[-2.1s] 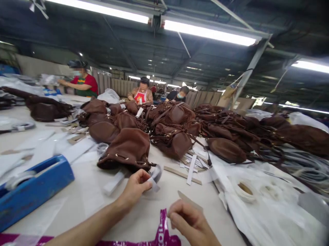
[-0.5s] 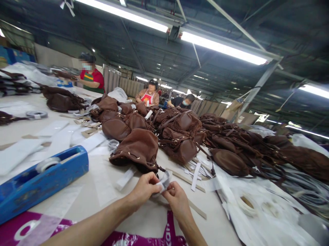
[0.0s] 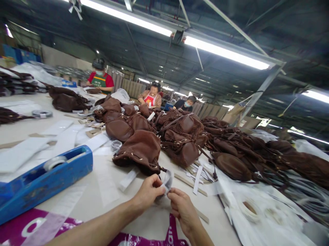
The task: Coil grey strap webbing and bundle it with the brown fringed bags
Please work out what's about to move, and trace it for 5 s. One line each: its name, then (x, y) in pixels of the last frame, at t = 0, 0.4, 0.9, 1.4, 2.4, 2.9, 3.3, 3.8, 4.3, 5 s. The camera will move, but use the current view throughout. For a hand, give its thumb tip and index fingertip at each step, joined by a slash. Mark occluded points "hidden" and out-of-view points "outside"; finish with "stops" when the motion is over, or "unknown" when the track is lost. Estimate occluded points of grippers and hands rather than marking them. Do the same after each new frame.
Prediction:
brown fringed drawstring bag: (140, 151) (140, 151) (140, 151) (140, 151) (140, 151) (140, 151) (144, 154) (141, 158) (142, 152) (146, 152)
grey wrapped strap: (167, 183) (167, 181) (169, 178) (175, 178) (180, 182) (183, 185) (186, 178) (187, 183) (188, 189) (188, 189)
left hand: (166, 190)/(161, 189) (165, 195)/(164, 186) (167, 190)/(167, 188) (164, 192)/(169, 188) (169, 193)/(165, 190) (169, 202)/(176, 194) (138, 177)/(136, 176) (118, 169)/(119, 162) (133, 142)/(135, 142) (138, 137)/(142, 138)
right hand: (165, 192)/(168, 196) (173, 189)/(174, 199) (175, 189)/(176, 204) (172, 191)/(166, 194) (171, 195)/(163, 195) (174, 191)/(171, 195) (183, 187)/(181, 186) (163, 189)/(160, 172) (164, 153)/(159, 153) (169, 148)/(167, 149)

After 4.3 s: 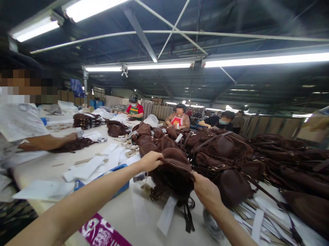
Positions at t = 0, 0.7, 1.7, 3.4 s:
brown fringed drawstring bag: (172, 174) (176, 175) (179, 174) (109, 145)
left hand: (162, 163)/(164, 163) (166, 158)/(170, 159) (173, 148)/(173, 152) unknown
right hand: (195, 178)/(190, 177) (199, 173)/(198, 173) (208, 163)/(207, 167) unknown

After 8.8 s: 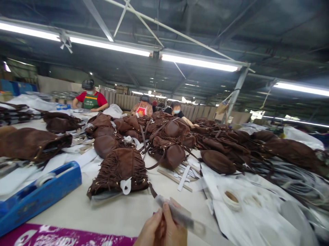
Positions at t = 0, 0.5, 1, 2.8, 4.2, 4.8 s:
grey wrapped strap with gold ring: (177, 214) (170, 234) (165, 228) (181, 200) (154, 181) (166, 201)
short cardboard strip: (180, 206) (180, 206) (180, 206) (180, 206) (180, 206) (182, 195)
left hand: (164, 210)/(171, 218) (164, 211)/(168, 213) (152, 191)/(157, 196) (162, 198)/(167, 205) (158, 181)/(160, 183) (158, 202)/(167, 187)

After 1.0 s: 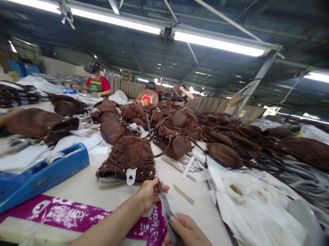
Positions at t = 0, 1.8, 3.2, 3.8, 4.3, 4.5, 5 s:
grey wrapped strap with gold ring: (168, 212) (187, 189) (160, 169) (171, 188) (171, 198) (168, 204) (175, 193)
short cardboard strip: (184, 194) (184, 194) (184, 194) (187, 184) (175, 182) (176, 185) (181, 184)
left hand: (157, 178)/(162, 183) (168, 185)/(172, 192) (164, 169)/(166, 171) (162, 188)/(173, 176) (165, 196)/(180, 183) (163, 201)/(180, 187) (168, 193)/(171, 193)

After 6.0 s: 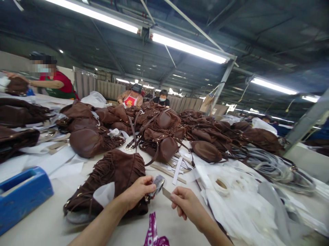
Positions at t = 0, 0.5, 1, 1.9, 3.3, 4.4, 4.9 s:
grey wrapped strap with gold ring: (157, 185) (161, 188) (160, 187) (159, 192) (159, 201) hidden hidden
short cardboard strip: (168, 194) (158, 186) (154, 183) (155, 187) hidden hidden hidden
left hand: (159, 188)/(157, 188) (157, 195)/(156, 183) (160, 193)/(156, 188) (158, 199)/(155, 193) (156, 205)/(158, 201) unknown
right hand: (169, 193)/(173, 199) (161, 189)/(161, 193) (159, 188)/(159, 188) (161, 198)/(159, 204) (162, 197)/(159, 203) (299, 194)/(300, 197) (305, 208)/(307, 212)

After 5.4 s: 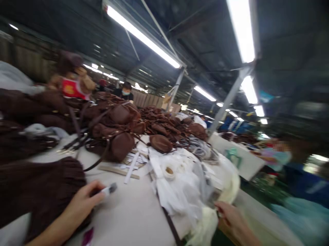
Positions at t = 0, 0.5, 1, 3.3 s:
grey wrapped strap with gold ring: (108, 191) (109, 190) (107, 188) (109, 204)
left hand: (106, 191)/(103, 194) (105, 196)/(104, 196) (103, 194)/(103, 194) outside

